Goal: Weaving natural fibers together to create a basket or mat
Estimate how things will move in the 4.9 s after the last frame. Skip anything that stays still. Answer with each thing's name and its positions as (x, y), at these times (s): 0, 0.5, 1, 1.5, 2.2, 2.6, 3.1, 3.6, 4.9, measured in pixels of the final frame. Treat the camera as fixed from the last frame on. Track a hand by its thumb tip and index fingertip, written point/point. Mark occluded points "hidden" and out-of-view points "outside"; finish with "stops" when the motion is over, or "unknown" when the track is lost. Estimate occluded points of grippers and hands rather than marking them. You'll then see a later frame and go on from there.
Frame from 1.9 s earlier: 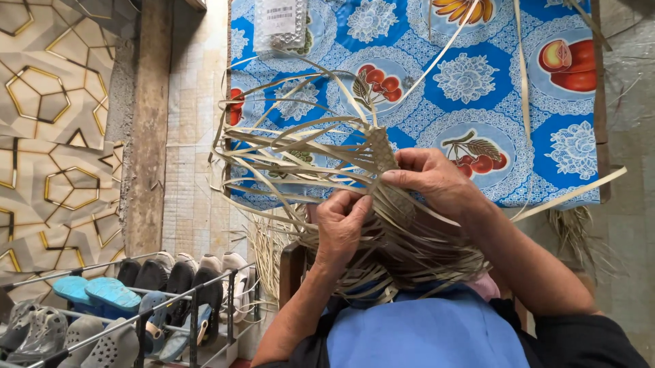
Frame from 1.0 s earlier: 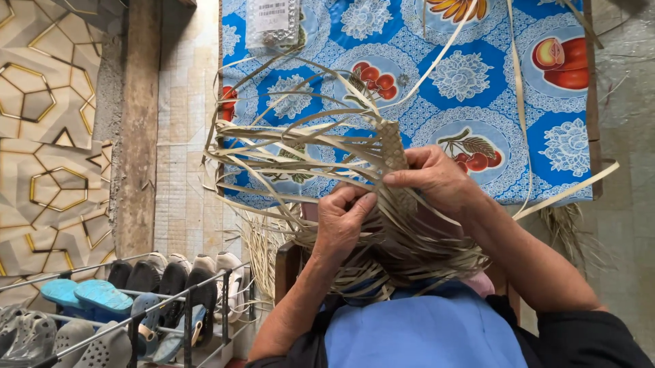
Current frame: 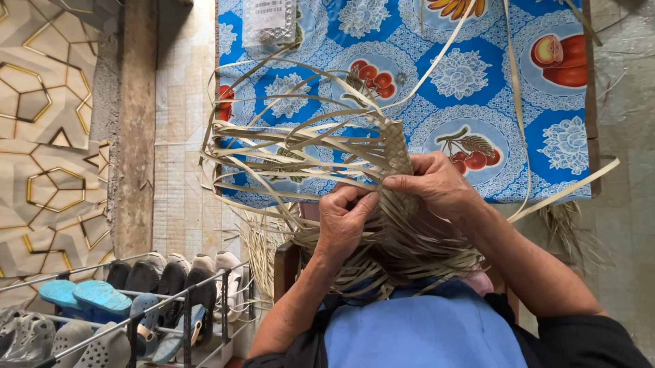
partly woven palm-leaf piece with long loose strips: (395, 191) (393, 191) (393, 191) (387, 190) (389, 188) (387, 188) stops
left hand: (380, 195)/(379, 197) (376, 195)/(377, 196) (376, 191)/(376, 193) (372, 191)/(373, 197) (372, 177)/(374, 176) (374, 178)/(375, 177) (370, 175)/(371, 179) (368, 174)/(370, 177) (361, 176)/(365, 185)
right hand: (373, 183)/(382, 180) (368, 184)/(382, 182) (367, 179)/(383, 181) (365, 192)/(363, 182) (402, 203)/(399, 202) (393, 199)/(394, 197) (392, 190)/(380, 193) (382, 191)/(362, 184) (390, 199)/(389, 199)

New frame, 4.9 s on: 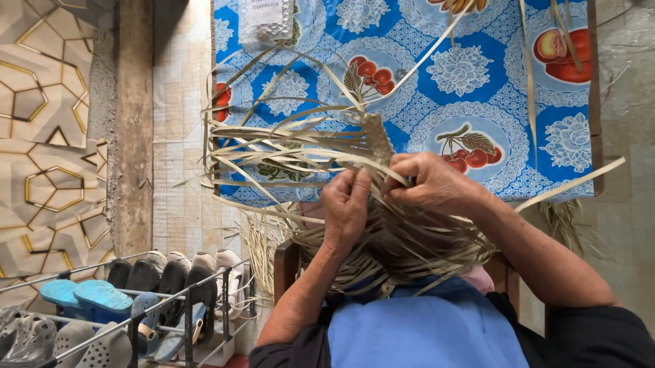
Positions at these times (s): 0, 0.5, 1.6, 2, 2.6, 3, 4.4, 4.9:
left hand: (361, 174)/(364, 184) (365, 177)/(370, 184) (369, 176)/(374, 179) (361, 173)/(366, 179) (361, 166)/(365, 176) (372, 164)/(373, 179) (374, 164)/(375, 167) (373, 168)/(372, 177)
right hand: (390, 198)/(388, 199) (403, 191)/(414, 205) (377, 174)/(371, 186) (375, 164)/(382, 167) (379, 176)/(379, 180) (412, 174)/(411, 174) (378, 159)/(375, 163) (366, 160)/(366, 153)

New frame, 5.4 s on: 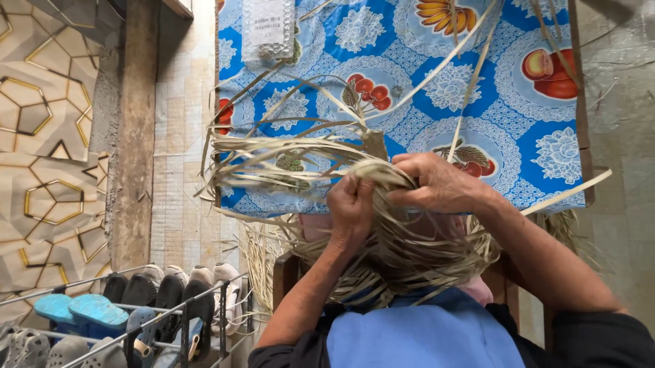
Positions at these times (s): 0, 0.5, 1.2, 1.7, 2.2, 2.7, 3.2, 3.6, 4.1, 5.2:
left hand: (367, 172)/(367, 189) (380, 183)/(377, 184) (352, 173)/(354, 180) (240, 104)/(234, 111) (360, 194)/(363, 193) (386, 182)/(375, 180) (382, 176)/(374, 188) (373, 174)/(368, 176) (359, 160)/(364, 171) (361, 203)/(357, 204)
right hand: (391, 199)/(396, 197) (409, 230)/(400, 222) (420, 216)/(431, 231) (458, 199)/(448, 210) (387, 166)/(384, 156) (381, 182)/(384, 171) (384, 172)/(375, 167) (383, 177)/(377, 174) (405, 165)/(382, 150) (374, 159)/(379, 161)

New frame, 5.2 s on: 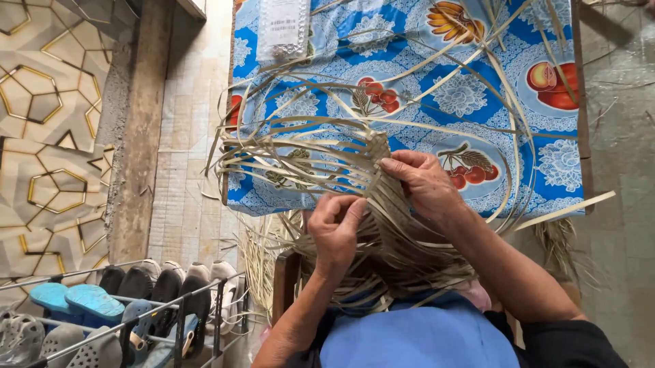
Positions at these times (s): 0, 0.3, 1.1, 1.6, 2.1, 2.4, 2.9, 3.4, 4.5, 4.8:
left hand: (367, 198)/(364, 199) (372, 199)/(372, 198) (378, 201)/(379, 200) (378, 201)/(380, 197) (377, 198)/(377, 196) (372, 195)/(373, 200) (372, 198)/(378, 192) (376, 188)/(379, 190) (374, 184)/(376, 190) (376, 188)/(374, 194)
right hand: (381, 158)/(385, 160) (382, 163)/(385, 167) (367, 194)/(381, 190) (370, 196)/(382, 190) (364, 193)/(375, 187) (386, 176)/(404, 170) (372, 208)/(373, 197) (384, 236)/(400, 235) (387, 194)/(377, 196) (385, 195)/(368, 195)

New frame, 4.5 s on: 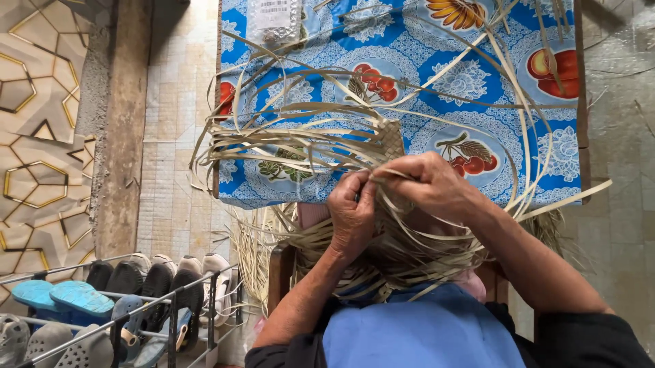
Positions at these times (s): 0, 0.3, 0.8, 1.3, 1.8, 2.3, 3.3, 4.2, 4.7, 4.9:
left hand: (374, 177)/(375, 182) (375, 181)/(373, 187) (376, 177)/(377, 185) (374, 172)/(375, 179) (372, 172)/(375, 176) (382, 174)/(383, 180) (381, 176)/(374, 189) (382, 172)/(374, 184) (385, 164)/(378, 179) (379, 167)/(378, 174)
right hand: (387, 188)/(377, 189) (386, 189)/(368, 188) (369, 165)/(365, 167) (393, 194)/(400, 193) (409, 191)/(417, 198) (401, 192)/(413, 196) (390, 170)/(382, 177) (367, 161)/(371, 157) (398, 192)/(390, 180) (413, 182)/(420, 184)

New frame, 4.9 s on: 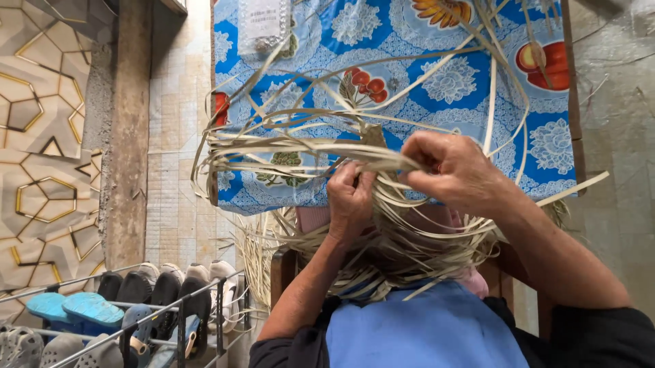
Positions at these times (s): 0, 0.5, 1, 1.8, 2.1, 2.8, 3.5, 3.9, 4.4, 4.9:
left hand: (371, 167)/(370, 174) (376, 171)/(372, 175) (370, 170)/(362, 187) (370, 165)/(366, 170) (362, 161)/(365, 168) (389, 173)/(386, 177) (375, 173)/(372, 178) (268, 121)/(273, 128) (441, 190)/(433, 178) (216, 137)/(228, 132)
right hand: (403, 180)/(410, 182) (393, 181)/(402, 188) (379, 180)/(372, 189) (357, 156)/(363, 151) (388, 174)/(386, 174) (420, 219)/(409, 210) (408, 215)/(419, 212) (435, 211)/(448, 225) (450, 229)/(412, 185) (512, 192)/(483, 145)

